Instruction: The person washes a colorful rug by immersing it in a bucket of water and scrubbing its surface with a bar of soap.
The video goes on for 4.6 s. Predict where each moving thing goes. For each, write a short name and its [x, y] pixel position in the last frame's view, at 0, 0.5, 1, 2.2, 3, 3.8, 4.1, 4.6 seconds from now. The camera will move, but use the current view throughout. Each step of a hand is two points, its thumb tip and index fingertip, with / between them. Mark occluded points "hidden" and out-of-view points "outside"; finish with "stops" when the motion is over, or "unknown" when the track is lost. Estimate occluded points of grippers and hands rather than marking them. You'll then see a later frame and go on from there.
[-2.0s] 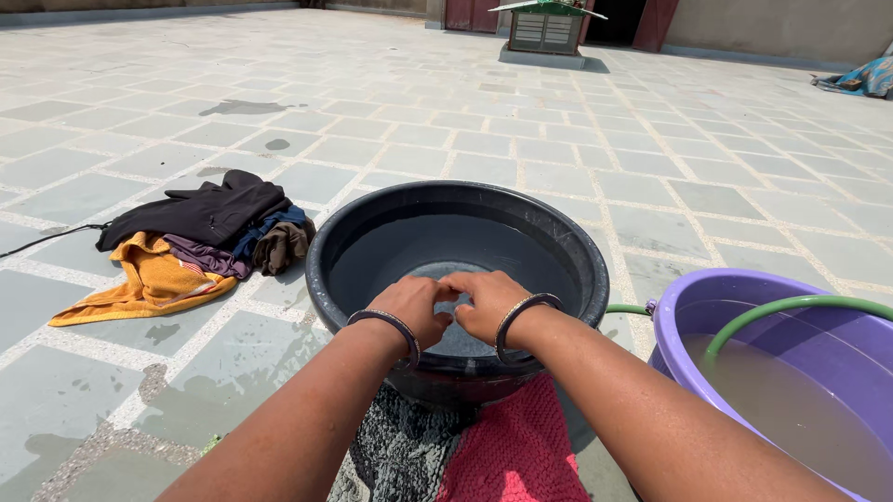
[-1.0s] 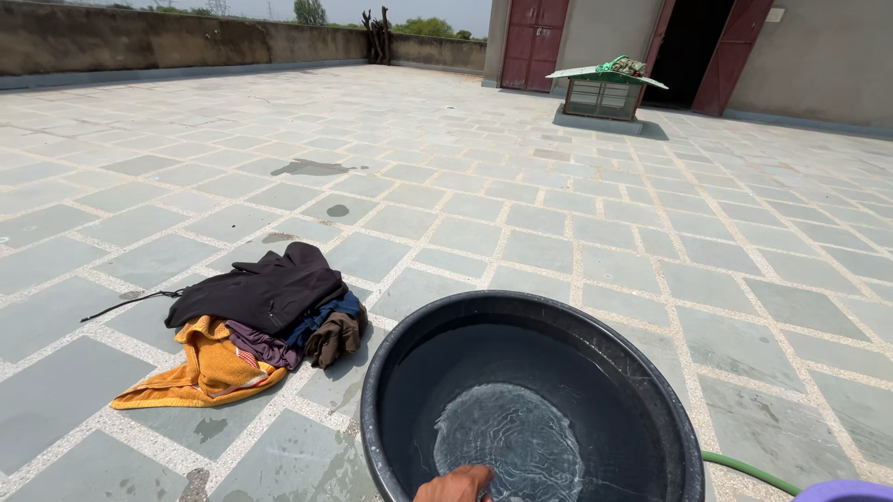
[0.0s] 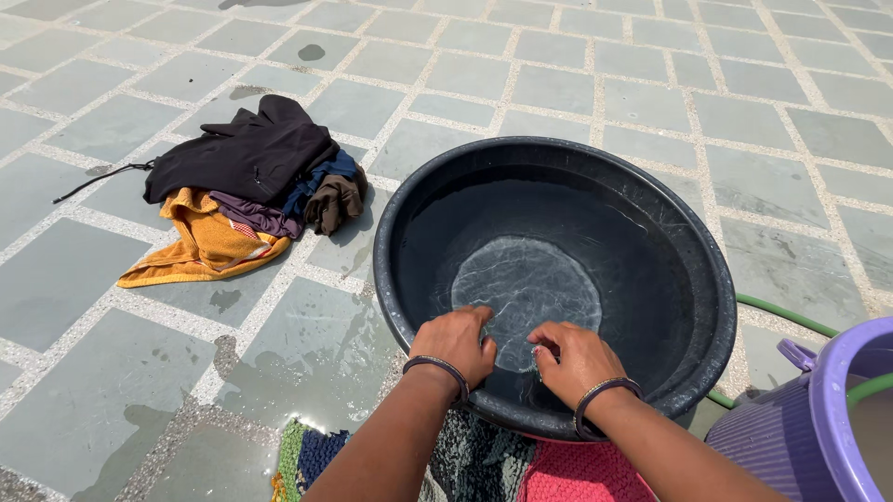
black plastic basin: [554, 283] [595, 258] [568, 219] [582, 260] [600, 296] [597, 287] stops
pile of clothes: [248, 188] [248, 188] [248, 188] [248, 188] [248, 188] [248, 188] [248, 188] [202, 182]
left hand: [488, 329]/[485, 309] [451, 200]/[442, 172] [449, 179]/[444, 165] [448, 186]/[447, 175] [453, 181]/[451, 167] [358, 180]/[352, 171] [318, 182]/[315, 143] [235, 174]/[246, 164]
right hand: [539, 343]/[534, 333] [455, 194]/[449, 167] [456, 169]/[455, 144] [470, 164]/[462, 153] [475, 162]/[465, 148] [374, 183]/[364, 176] [307, 179]/[312, 175] [314, 196]/[327, 192]

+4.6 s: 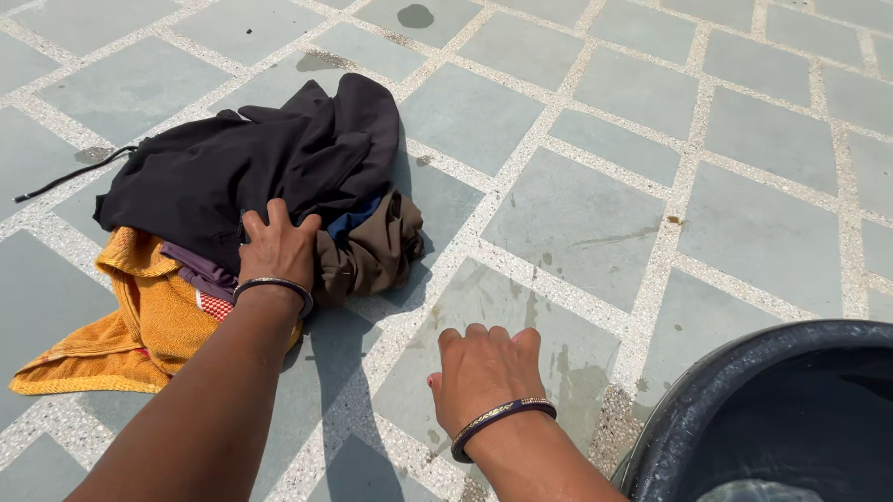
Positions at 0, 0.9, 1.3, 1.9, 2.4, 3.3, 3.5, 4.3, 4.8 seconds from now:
black plastic basin: [781, 425] [781, 425] [781, 425] [734, 467] [761, 493] outside outside outside outside
left hand: [294, 249]/[312, 229] [509, 417]/[502, 373] outside outside outside outside outside outside outside
right hand: [432, 381]/[451, 359] [536, 449]/[531, 400] outside outside outside outside outside outside outside

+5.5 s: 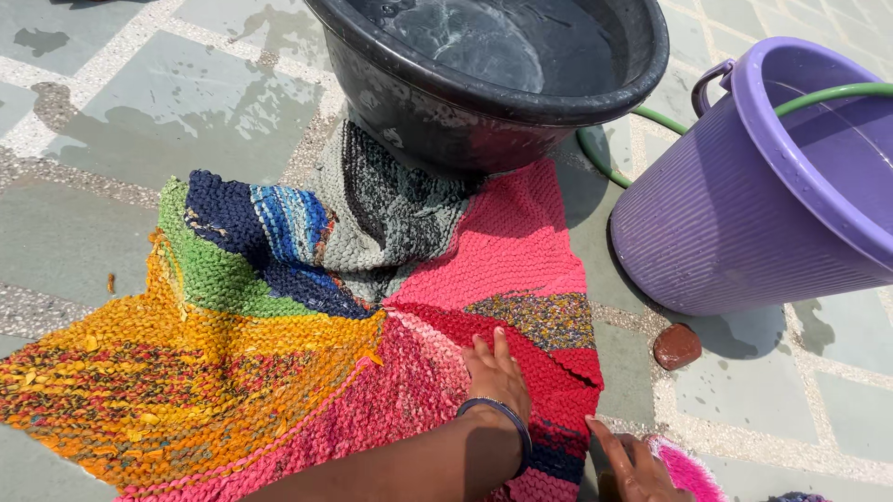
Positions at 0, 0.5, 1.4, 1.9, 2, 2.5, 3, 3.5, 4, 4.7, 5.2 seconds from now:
tan bar of soap: hidden [615, 473] [428, 385] [375, 365] [421, 274] [438, 275] [456, 301] stops
purple plastic bucket: [760, 181] [760, 181] [760, 181] [760, 181] [760, 181] [760, 181] [760, 181] [874, 195] [891, 222] [888, 236] [855, 215]
left hand: [513, 409]/[511, 356] [468, 404]/[480, 338] [397, 394]/[406, 330] [320, 337]/[313, 289] [315, 342]/[308, 291] [319, 327]/[295, 275] [403, 277]/[384, 223] [707, 247]/[781, 192] [626, 268]/[650, 239] [658, 305]/[671, 245] [640, 275]/[630, 262]
right hand: [620, 466]/[600, 423] [587, 472]/[638, 448] [418, 425]/[409, 372] [366, 401]/[350, 351] [396, 300]/[403, 251] [413, 305]/[423, 250] [681, 153]/[759, 50] [707, 265]/[693, 240] [666, 312]/[655, 289] [659, 314]/[634, 305] [681, 261]/[676, 246]

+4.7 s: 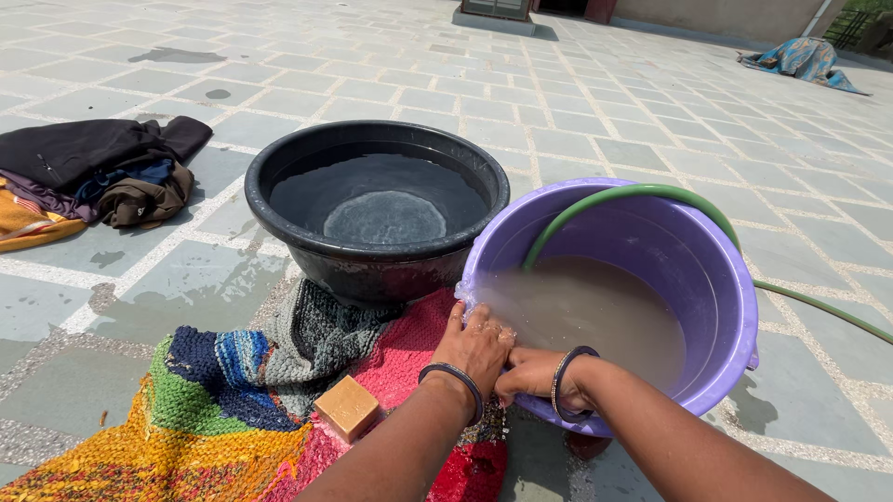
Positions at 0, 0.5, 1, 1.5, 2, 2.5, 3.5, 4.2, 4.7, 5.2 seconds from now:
tan bar of soap: [346, 407] [346, 407] [346, 407] [346, 407] [346, 407] [346, 407] [343, 438] hidden hidden [338, 468]
purple plastic bucket: [610, 307] [615, 299] [613, 300] [656, 296] [640, 276] [640, 276] [640, 276] [634, 326] [665, 316] [653, 346]
left hand: [495, 386]/[502, 336] [492, 364]/[491, 355] [475, 361]/[479, 348] [568, 324]/[568, 327] [521, 334]/[567, 283] [330, 451]/[358, 403] [329, 447]/[333, 424] [516, 349]/[525, 321] [566, 367]/[594, 333] [565, 373]/[588, 335]
right hand: [498, 394]/[490, 390] [576, 352]/[579, 339] [552, 335]/[556, 320] [571, 338]/[581, 329] [573, 254]/[573, 251] [364, 388]/[369, 367] [344, 474]/[348, 413] [584, 344]/[598, 287] [634, 374]/[628, 364] [642, 385]/[632, 371]

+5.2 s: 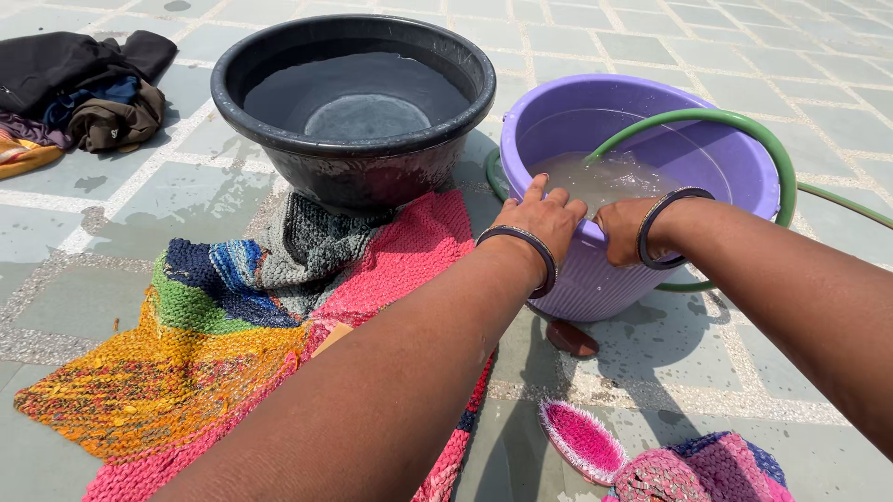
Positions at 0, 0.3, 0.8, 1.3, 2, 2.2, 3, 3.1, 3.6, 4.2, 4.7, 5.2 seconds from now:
colorful star-shaped knitted rug: [296, 332] [296, 332] [296, 332] [296, 332] [296, 332] [296, 332] [296, 332] [296, 332] [296, 332] [296, 332] [296, 332] [235, 327]
tan bar of soap: [332, 339] [332, 339] [332, 339] [310, 408] [365, 334] [296, 413] [344, 326] [307, 365] [307, 340] [282, 392] [249, 320] [209, 308]
purple plastic bucket: [635, 192] [618, 182] [362, 264] stops
left hand: [549, 249]/[572, 212] [485, 230]/[503, 181] [331, 313]/[352, 267] [298, 385]/[301, 358] [303, 399]/[305, 374] [298, 397]/[290, 386] [274, 403]/[282, 383] [269, 401]/[275, 377] [232, 399]/[242, 372] [234, 399]/[244, 382] [188, 342]/[194, 328] [188, 320]/[185, 313]
right hand: [625, 257]/[616, 248] [517, 198]/[523, 181] [358, 300]/[368, 271] [312, 441]/[301, 405] [370, 349]/[380, 308] [300, 440]/[294, 390] [346, 343]/[357, 302] [315, 391]/[312, 346] [319, 365]/[320, 319] [292, 416]/[288, 370] [258, 346]/[264, 307] [231, 333]/[228, 297]

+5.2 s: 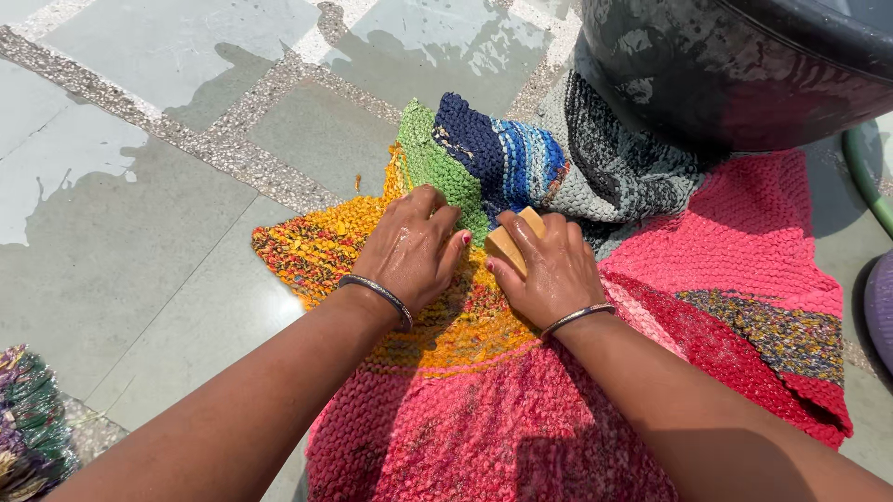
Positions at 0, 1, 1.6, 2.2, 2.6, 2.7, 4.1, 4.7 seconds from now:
colorful star-shaped knitted rug: [558, 293] [583, 290] [513, 282] [515, 286] [516, 276] [513, 273] [432, 344] [432, 344]
tan bar of soap: [512, 240] [518, 293] [449, 293] [550, 257] [488, 298] [484, 303] [386, 257] [299, 500]
left hand: [464, 236]/[454, 221] [456, 227]/[440, 178] [365, 261]/[362, 186] [468, 213]/[448, 181] [458, 200]/[430, 166] [464, 216]/[438, 187] [285, 368]/[270, 310] [259, 379]/[248, 318]
right hand: [494, 267]/[503, 216] [500, 324]/[496, 273] [436, 328]/[432, 276] [534, 283]/[535, 237] [479, 323]/[480, 270] [470, 336]/[465, 285] [371, 283]/[373, 229] outside

